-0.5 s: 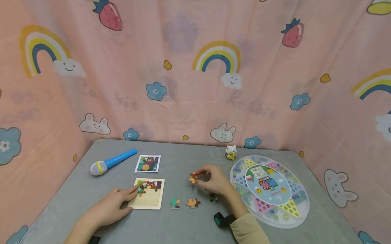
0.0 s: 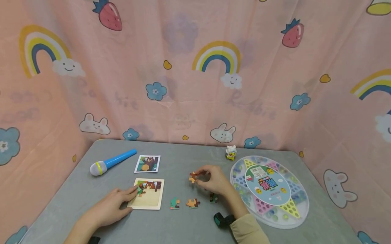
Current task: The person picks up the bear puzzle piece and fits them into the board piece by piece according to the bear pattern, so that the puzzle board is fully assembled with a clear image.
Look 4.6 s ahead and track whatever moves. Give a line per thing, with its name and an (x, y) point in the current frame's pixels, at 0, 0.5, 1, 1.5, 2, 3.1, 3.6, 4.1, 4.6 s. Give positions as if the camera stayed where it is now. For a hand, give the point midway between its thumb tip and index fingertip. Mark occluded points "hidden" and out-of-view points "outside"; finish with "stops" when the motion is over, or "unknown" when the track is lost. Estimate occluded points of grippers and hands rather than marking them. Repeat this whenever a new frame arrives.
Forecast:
brown and orange bear torso puzzle piece: (193, 178) (189, 176) (177, 177) (162, 181) (148, 189) stops
left hand: (144, 200) (144, 200) (144, 201) (144, 200) (144, 200) (152, 203) stops
right hand: (201, 177) (197, 176) (186, 177) (170, 182) (158, 190) (155, 192) (156, 192) (156, 191) (180, 177)

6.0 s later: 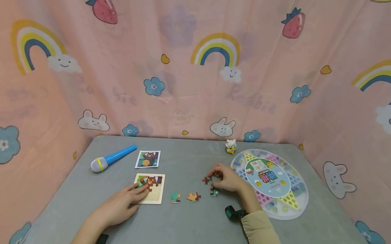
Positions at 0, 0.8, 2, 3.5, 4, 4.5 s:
dark brown and teal edge puzzle piece: (207, 180) (207, 177) (196, 170) (157, 186) stops
right hand: (215, 179) (215, 178) (204, 171) (164, 186) stops

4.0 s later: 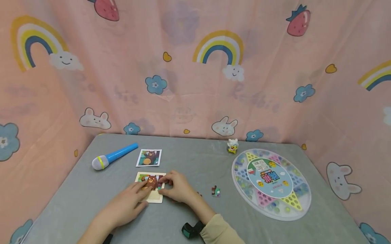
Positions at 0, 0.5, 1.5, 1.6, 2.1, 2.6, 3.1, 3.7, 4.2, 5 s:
left hand: (157, 195) (160, 195) (161, 195) (160, 195) (159, 196) (149, 191) (146, 191) stops
right hand: (165, 186) (165, 186) (166, 186) (165, 186) (165, 186) (165, 187) (175, 176) (185, 191) (186, 196) (184, 198)

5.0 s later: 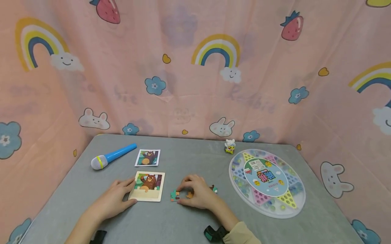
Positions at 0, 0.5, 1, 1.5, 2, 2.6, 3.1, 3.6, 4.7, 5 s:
green and orange corner puzzle piece: (175, 196) (176, 193) (178, 185) (180, 175) (173, 171) (148, 177) (139, 186) (137, 191) stops
right hand: (183, 196) (184, 193) (185, 185) (187, 175) (181, 172) (158, 177) (148, 188) (146, 192) stops

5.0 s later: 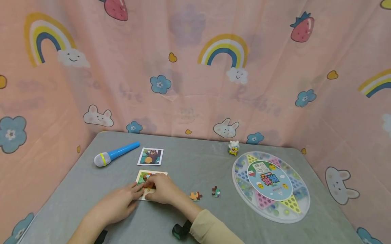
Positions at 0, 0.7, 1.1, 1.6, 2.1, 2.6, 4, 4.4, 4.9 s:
orange and brown bear belly puzzle piece: (195, 196) (195, 196) (195, 196) (195, 196) (195, 196) (195, 195) (194, 180) (194, 175) (185, 173)
right hand: (151, 192) (179, 180) (196, 179) (198, 182) (201, 193) (203, 195) (202, 180) (202, 176) (191, 174)

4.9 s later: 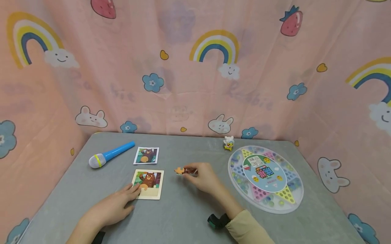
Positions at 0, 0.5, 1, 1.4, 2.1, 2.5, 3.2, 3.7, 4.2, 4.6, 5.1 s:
orange and brown bear belly puzzle piece: (181, 171) (161, 177) (149, 184) (145, 189) stops
right hand: (188, 171) (169, 178) (156, 186) (154, 190) (154, 192) (154, 192) (177, 176) (213, 175) (218, 185) stops

